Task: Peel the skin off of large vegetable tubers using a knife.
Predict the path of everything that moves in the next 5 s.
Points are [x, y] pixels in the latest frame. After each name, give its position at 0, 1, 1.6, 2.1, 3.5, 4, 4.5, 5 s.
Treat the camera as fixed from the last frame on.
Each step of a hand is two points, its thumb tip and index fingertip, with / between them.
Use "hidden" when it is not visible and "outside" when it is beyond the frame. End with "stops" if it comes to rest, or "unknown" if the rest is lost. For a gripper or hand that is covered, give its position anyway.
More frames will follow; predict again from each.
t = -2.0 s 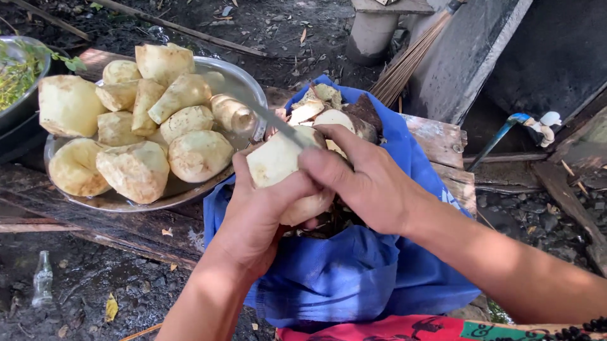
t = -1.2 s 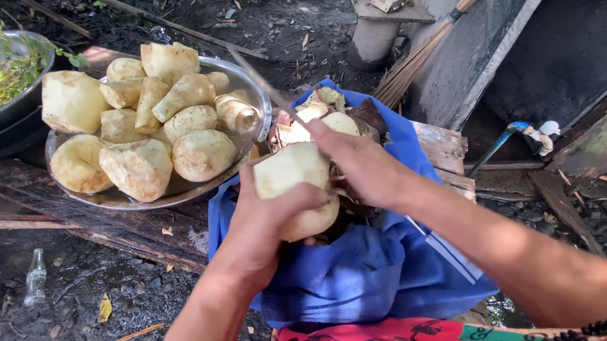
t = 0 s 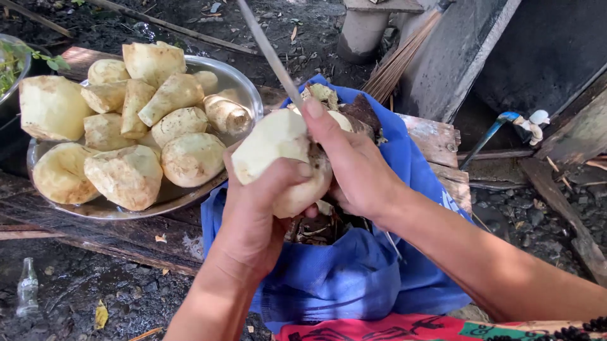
large steel knife: [292, 92] [338, 137] [306, 176] [292, 196] [298, 158] [301, 161] [313, 156] [348, 157]
pale, mostly peeled tuber chunk: [282, 163] [297, 174] [286, 177] [292, 175] [302, 180] [303, 181] [310, 183] [311, 177]
left hand: [297, 162]/[291, 132] [310, 221]/[293, 134] [271, 169]/[273, 159] [313, 193]/[270, 149] [321, 213]/[283, 159] [317, 216]/[289, 161] [314, 224]/[287, 150] [332, 198]/[294, 147]
right hand: [322, 108]/[279, 145] [348, 118]/[338, 164] [325, 192]/[326, 145] [309, 219]/[324, 141] [324, 172]/[314, 152] [322, 173]/[317, 153] [335, 153]/[329, 173] [359, 145]/[391, 206]

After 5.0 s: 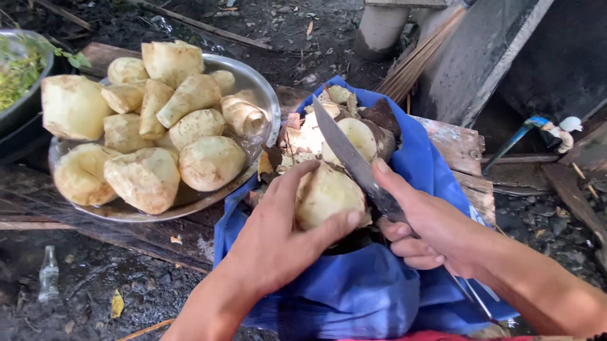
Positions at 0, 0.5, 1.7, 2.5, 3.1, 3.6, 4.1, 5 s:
large steel knife: [365, 173] [322, 187] [309, 184] [307, 172] [333, 164] [382, 156] [326, 180] [326, 164]
pale, mostly peeled tuber chunk: [328, 197] [326, 188] [323, 206] [319, 203] [318, 202] [318, 188] [308, 187] [322, 196]
left hand: [352, 221]/[310, 163] [349, 228]/[314, 156] [354, 239]/[306, 164] [350, 226]/[284, 172] [344, 219]/[288, 171] [352, 206]/[288, 160] [280, 146]/[300, 154] [294, 165]/[306, 158]
right hand: [377, 161]/[412, 225] [346, 217]/[347, 150] [334, 202]/[328, 170] [331, 192]/[333, 172] [342, 152]/[344, 205] [386, 115]/[361, 175] [352, 203]/[361, 133] [349, 175]/[334, 161]

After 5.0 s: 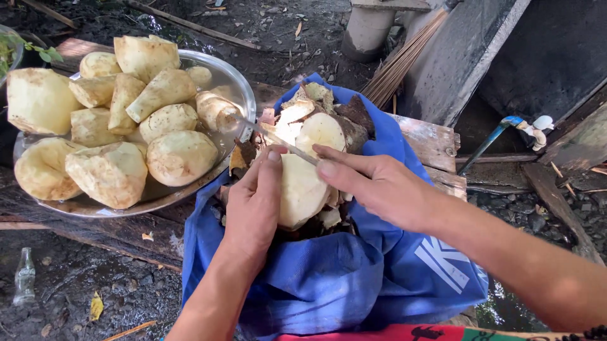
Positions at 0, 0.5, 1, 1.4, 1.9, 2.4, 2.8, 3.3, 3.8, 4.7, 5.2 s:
large steel knife: [305, 156] [327, 149] [301, 125] [264, 138] [336, 111] [291, 90] [316, 161] [299, 180] [315, 174] [416, 176] [381, 125]
pale, mostly peeled tuber chunk: [302, 189] [318, 199] [268, 163] [264, 160] [276, 165] [281, 170] [219, 157] [103, 87] [125, 102] [112, 105] [112, 105]
brown-skinned tapered tuber chunk: [330, 135] [330, 135] [330, 135] [330, 135] [330, 135] [330, 135] [330, 135] [330, 135] [330, 135] [356, 112] [303, 94]
left hand: [273, 156]/[288, 151] [295, 169]/[309, 160] [220, 129]/[262, 123] [225, 120]/[249, 108] [220, 134]/[278, 131] [217, 126]/[270, 131] [146, 131]/[216, 122] [146, 108]/[58, 49] [163, 112]/[87, 67] [343, 139]/[309, 103] [257, 87]/[289, 89]
right hand: [326, 168]/[315, 155] [341, 140]/[349, 192] [339, 148]/[317, 162] [289, 170]/[291, 116] [363, 111]/[318, 128] [336, 117]/[331, 154] [304, 180]/[321, 194] [305, 202]/[315, 195] [323, 183]/[332, 167] [417, 184]/[413, 174] [389, 137]/[374, 137]

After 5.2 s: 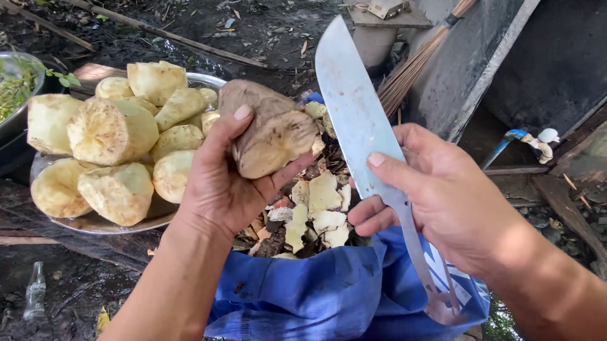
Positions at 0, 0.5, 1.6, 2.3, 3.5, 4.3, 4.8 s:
large steel knife: [370, 142] [359, 144] [336, 139] [317, 156] [322, 154] [313, 162] [305, 161]
brown-skinned tapered tuber chunk: [268, 128] [273, 145] [274, 163] [274, 176] [286, 179] [277, 175] [270, 177]
left hand: [245, 109]/[280, 108] [287, 128]/[273, 122] [239, 111]/[282, 124] [238, 123]/[283, 140] [247, 124]/[269, 145] [241, 128]/[275, 145] [233, 128]/[272, 148]
right hand: [376, 155]/[364, 154] [365, 162]/[369, 151] [343, 164]/[362, 178] [324, 177]/[338, 191] [329, 176]/[337, 188] [323, 188]/[344, 193] [315, 189]/[333, 192]

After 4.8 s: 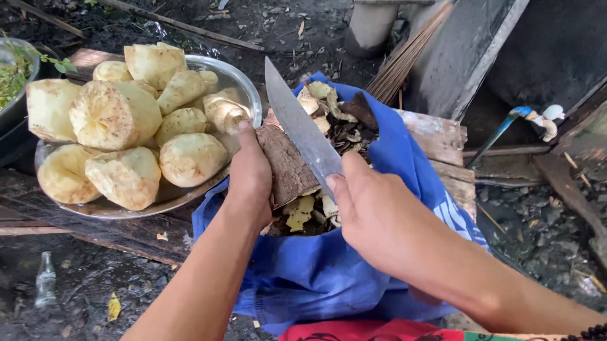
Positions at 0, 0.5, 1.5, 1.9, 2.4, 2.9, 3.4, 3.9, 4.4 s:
large steel knife: [318, 152] [376, 71] [328, 160] [309, 146] [317, 143] [328, 163] [336, 169] [300, 152] [334, 164]
left hand: [243, 119]/[280, 140] [244, 125]/[272, 150] [244, 125]/[263, 152] [245, 121]/[274, 146] [243, 126]/[260, 162] [241, 128]/[255, 159] [244, 127]/[262, 153] [252, 126]/[262, 147] [237, 132]/[256, 155]
right hand: [328, 179]/[345, 182] [374, 123]/[370, 124] [337, 187]/[358, 200] [348, 202]/[348, 186] [344, 189]/[354, 185] [343, 198]/[361, 199] [350, 197]/[371, 208] [335, 201]/[335, 182] [343, 201]/[354, 213]

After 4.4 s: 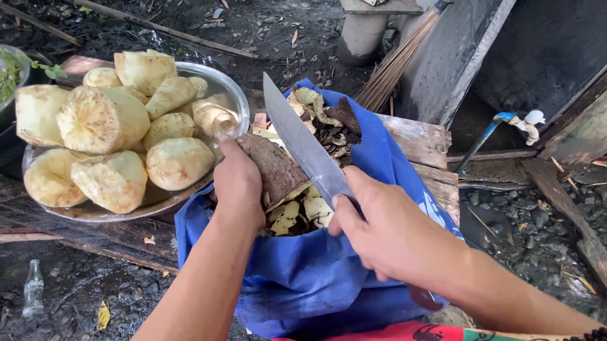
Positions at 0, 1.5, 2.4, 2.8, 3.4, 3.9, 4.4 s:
large steel knife: [318, 163] [284, 152] [307, 146] [281, 102] [308, 193] [294, 167] [291, 146]
brown-skinned tapered tuber chunk: [272, 170] [271, 170] [287, 177] [277, 160] [279, 165] [286, 178] [291, 174]
left hand: [223, 136]/[244, 158] [223, 137]/[246, 162] [232, 131]/[257, 153] [229, 120]/[272, 124] [241, 121]/[279, 122] [257, 127]/[275, 135] [246, 136]/[273, 148]
right hand: [328, 199]/[340, 211] [309, 174]/[305, 177] [330, 158]/[345, 207] [334, 173]/[338, 132] [315, 219]/[323, 176] [301, 182]/[322, 149] [309, 157]/[305, 152]

